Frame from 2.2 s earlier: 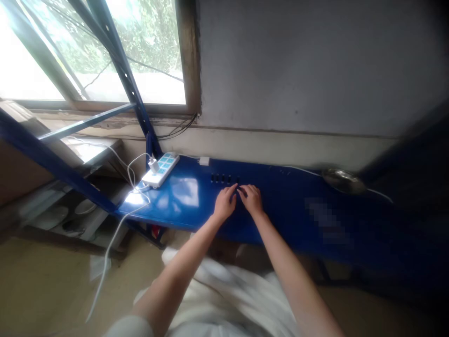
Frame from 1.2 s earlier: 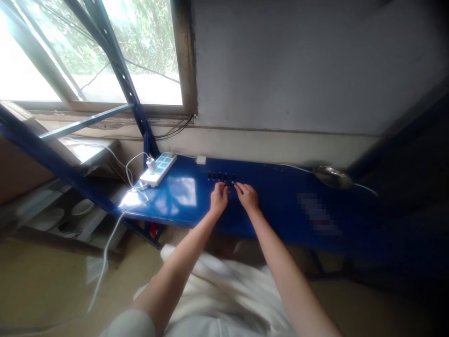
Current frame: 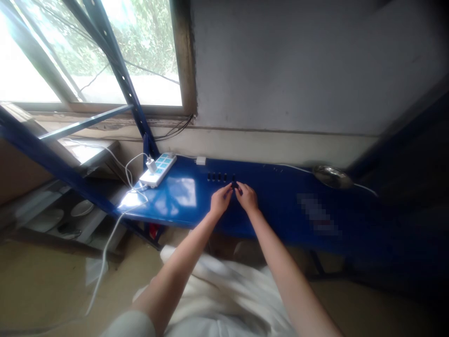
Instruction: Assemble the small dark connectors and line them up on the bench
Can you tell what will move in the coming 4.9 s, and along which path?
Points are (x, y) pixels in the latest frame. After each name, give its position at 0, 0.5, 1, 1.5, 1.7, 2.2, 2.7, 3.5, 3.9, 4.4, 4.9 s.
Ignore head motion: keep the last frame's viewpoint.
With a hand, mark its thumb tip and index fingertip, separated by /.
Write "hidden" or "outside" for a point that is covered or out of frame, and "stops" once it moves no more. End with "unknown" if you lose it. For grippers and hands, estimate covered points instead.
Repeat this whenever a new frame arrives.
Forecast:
small dark connector: (234, 186) (234, 188) (235, 189) (237, 188) (239, 187) (240, 180) stops
left hand: (231, 192)/(232, 184) (232, 192)/(232, 188) (232, 192)/(233, 188) (233, 193)/(234, 189) (233, 191)/(232, 186) (229, 190)/(231, 193) (226, 188)/(227, 192) stops
right hand: (237, 188)/(236, 183) (238, 190)/(235, 183) (238, 190)/(236, 182) (238, 189)/(237, 187) (239, 187)/(239, 186) (240, 182)/(240, 182) (243, 186)/(247, 181) (248, 190)/(245, 186) (245, 190)/(242, 187) (240, 183)/(242, 183) (241, 180)/(241, 181)

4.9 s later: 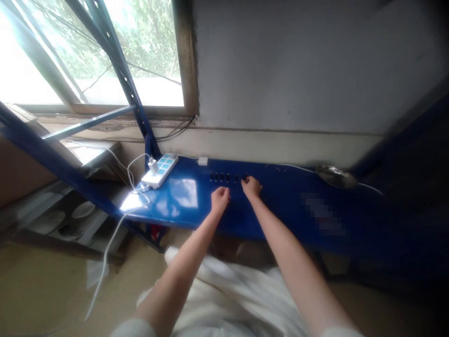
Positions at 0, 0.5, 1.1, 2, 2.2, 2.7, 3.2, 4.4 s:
small dark connector: (243, 179) (234, 185) (234, 185) (233, 184) (233, 185) (231, 186) (240, 182) (233, 193)
right hand: (243, 181)/(244, 181) (238, 187)/(237, 187) (238, 188)/(238, 188) (235, 181)/(239, 188) (234, 181)/(237, 188) (233, 182)/(237, 189) (245, 178)/(246, 182) (231, 196)/(236, 199)

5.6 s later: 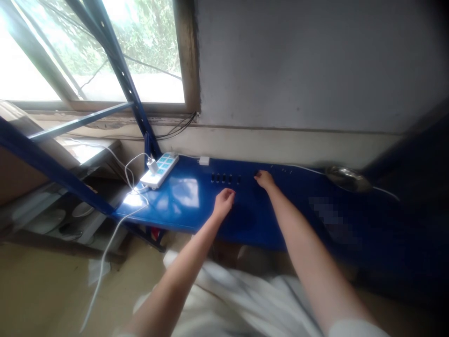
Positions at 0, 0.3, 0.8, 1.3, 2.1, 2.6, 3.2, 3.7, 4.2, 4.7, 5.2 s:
small dark connector: (239, 179) (239, 179) (239, 179) (240, 180) (235, 187) (233, 191) (235, 192) (238, 190) (234, 189) (230, 192) (229, 194)
left hand: (233, 194)/(236, 194) (233, 194)/(235, 194) (234, 194)/(235, 195) (233, 194)/(234, 194) (234, 190)/(233, 184) (234, 192)/(232, 188) (234, 191)/(231, 189) (226, 187)/(228, 193) (231, 189)/(231, 191) (228, 188)/(228, 189) (226, 190)/(228, 190)
right hand: (255, 177)/(255, 177) (257, 180)/(256, 179) (259, 184)/(255, 181) (237, 183)/(238, 176) (241, 187)/(234, 183) (239, 190)/(231, 183) (242, 188)/(240, 192) (248, 187)/(244, 193) (240, 188)/(238, 190) (231, 193)/(229, 193) (229, 195)/(226, 193)

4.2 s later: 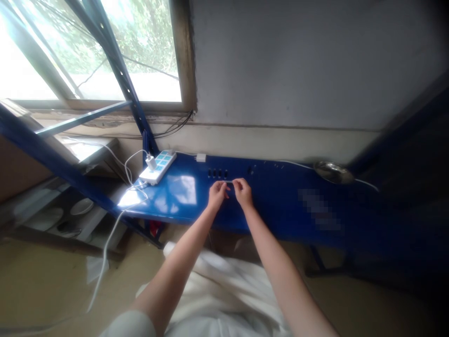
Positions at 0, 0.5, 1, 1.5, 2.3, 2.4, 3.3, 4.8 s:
small dark connector: (229, 182) (225, 184) (225, 186) (240, 181) (249, 172) stops
right hand: (235, 182)/(233, 184) (227, 187)/(225, 187) (225, 189)/(222, 187) (239, 179)/(239, 180) (249, 175)/(250, 176) (249, 175)/(250, 176) (253, 178)/(252, 177) (237, 181)/(237, 177)

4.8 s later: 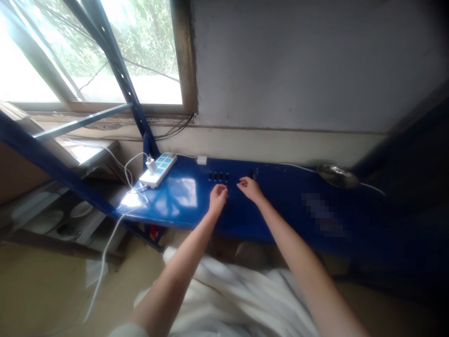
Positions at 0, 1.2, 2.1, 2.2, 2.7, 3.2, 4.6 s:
small dark connector: (227, 177) (229, 184) (228, 191) (228, 191) (229, 189) (227, 189) (247, 184)
right hand: (238, 185)/(239, 181) (233, 186)/(229, 179) (232, 189)/(226, 183) (232, 189)/(226, 183) (235, 188)/(230, 182) (229, 189)/(225, 185) (245, 181)/(246, 183)

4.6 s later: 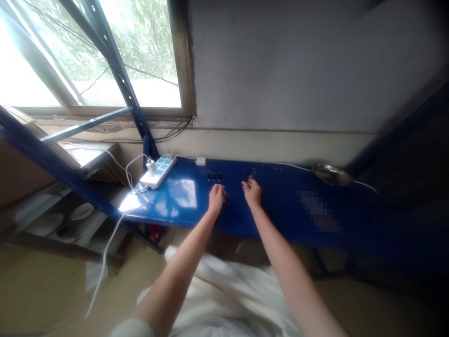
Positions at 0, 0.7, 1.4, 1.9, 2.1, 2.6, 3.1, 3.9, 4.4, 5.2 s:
small dark connector: (220, 176) (220, 176) (220, 176) (220, 176) (220, 176) (220, 176) (220, 176) (219, 177) (226, 187) (227, 190)
right hand: (243, 181)/(244, 182) (249, 180)/(249, 181) (248, 179)/(248, 180) (255, 181)/(255, 180) (255, 183)/(255, 182) (251, 182)/(252, 183) (248, 183)/(249, 183) (219, 178)/(217, 175) (232, 186)/(225, 180) (233, 184)/(229, 188)

